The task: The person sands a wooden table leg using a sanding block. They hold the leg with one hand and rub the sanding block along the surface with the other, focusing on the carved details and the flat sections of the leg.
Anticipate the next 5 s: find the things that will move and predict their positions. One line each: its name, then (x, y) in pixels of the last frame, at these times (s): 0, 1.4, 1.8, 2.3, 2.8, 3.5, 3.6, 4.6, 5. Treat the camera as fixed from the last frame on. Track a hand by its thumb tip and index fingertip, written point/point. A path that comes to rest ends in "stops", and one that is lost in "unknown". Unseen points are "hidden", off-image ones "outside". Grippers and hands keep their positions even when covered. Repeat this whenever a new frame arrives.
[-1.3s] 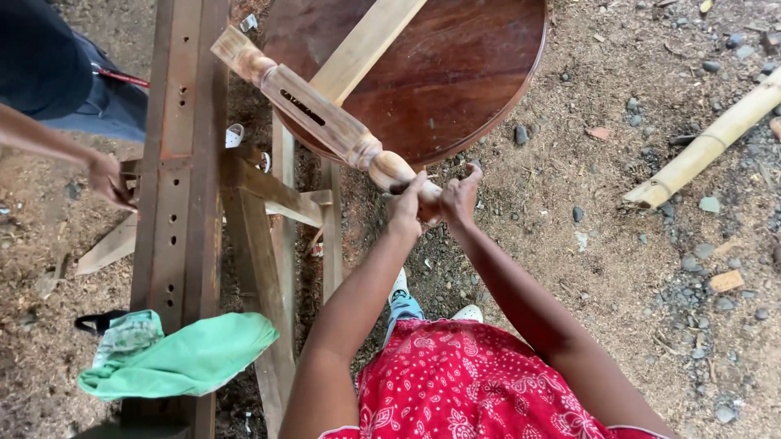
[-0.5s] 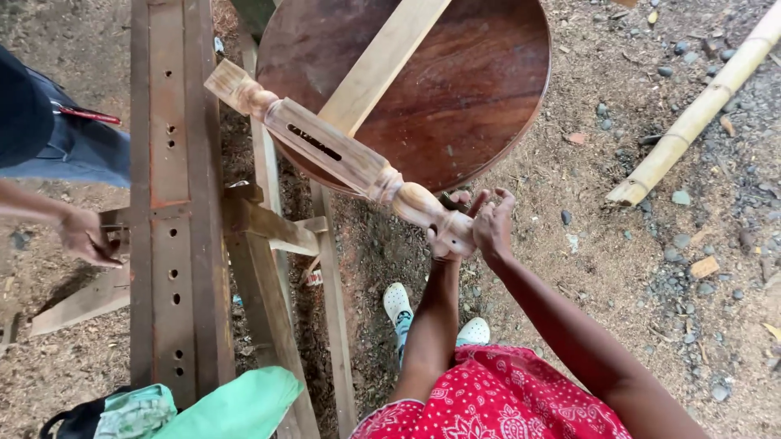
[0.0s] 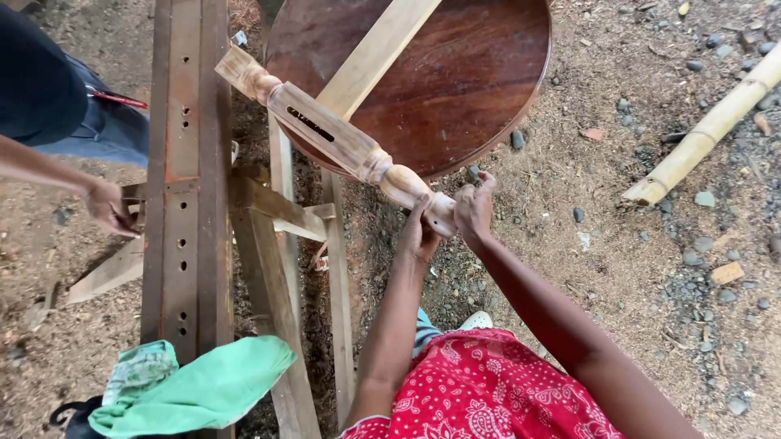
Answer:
turned wooden table legs joined by a crossbar: (327, 132) (304, 123) (297, 122) (297, 125) (298, 123) (295, 123) (297, 125) (304, 120) (313, 126)
small dark gray sanding block: hidden hidden (422, 210) (422, 217) (421, 223) (425, 225) (427, 220) (406, 209) (413, 216)
left hand: (424, 197)/(437, 192) (447, 192)/(441, 190) (402, 219)/(410, 193) (443, 180)/(436, 186) (402, 230)/(412, 206) (409, 233)/(415, 206) (414, 225)/(416, 201) (409, 209)/(416, 227) (412, 195)/(418, 220)
right hand: (469, 186)/(479, 172) (453, 195)/(447, 196) (458, 196)/(454, 198) (456, 195)/(452, 197) (459, 196)/(454, 197) (460, 193)/(456, 195) (461, 193)/(456, 197) (422, 189)/(428, 188) (437, 183)/(430, 187)

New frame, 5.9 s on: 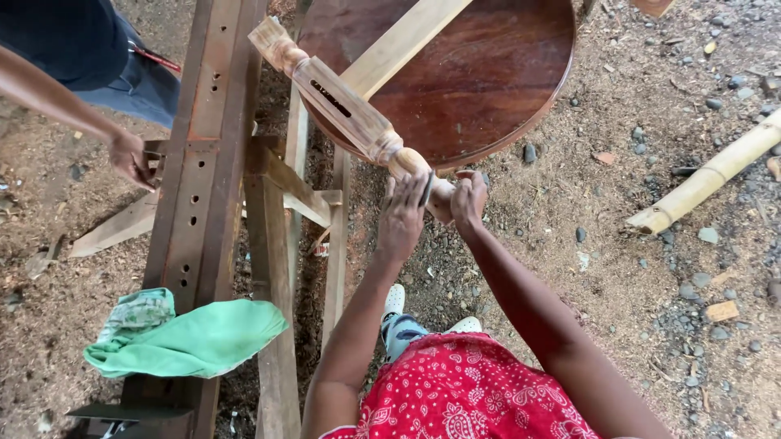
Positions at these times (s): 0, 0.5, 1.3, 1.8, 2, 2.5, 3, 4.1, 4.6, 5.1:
turned wooden table legs joined by a crossbar: (345, 107) (342, 104) (327, 92) stops
small dark gray sanding block: (426, 189) (448, 198) (489, 128) (582, 89) (526, 163) (520, 199) (520, 199) (520, 199) (510, 189) (594, 154)
left hand: (424, 199)/(421, 174) (437, 194)/(442, 174) (467, 112)/(471, 115) (462, 108)/(464, 86) (437, 101)/(442, 93) (456, 114)/(468, 115) (537, 70)/(559, 102) unknown
right hand: (466, 181)/(457, 175) (473, 177)/(468, 175) (498, 114)/(497, 112) (568, 63)/(548, 70) (549, 134)/(553, 129) (577, 186)/(555, 184) (529, 119)/(541, 125) (519, 208)/(521, 199) (501, 199)/(507, 191) (573, 174)/(577, 172)

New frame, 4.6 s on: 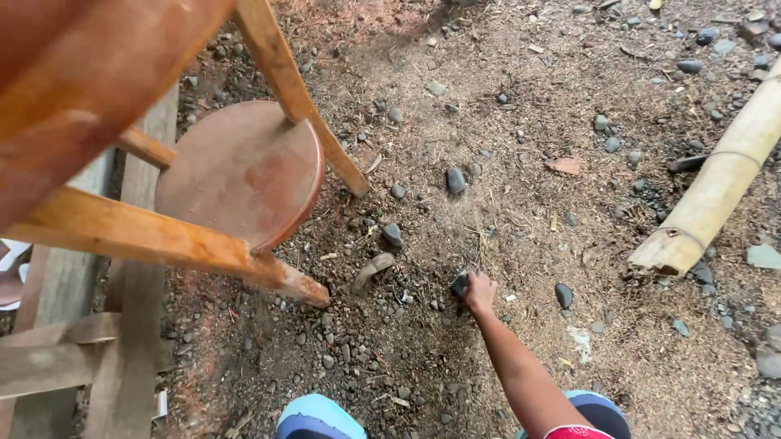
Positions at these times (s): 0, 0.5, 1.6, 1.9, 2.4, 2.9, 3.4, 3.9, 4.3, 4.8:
small dark gray sanding block: (460, 284) (588, 217) hidden hidden hidden hidden hidden hidden hidden hidden
right hand: (464, 289)/(469, 274) (555, 245)/(560, 239) unknown

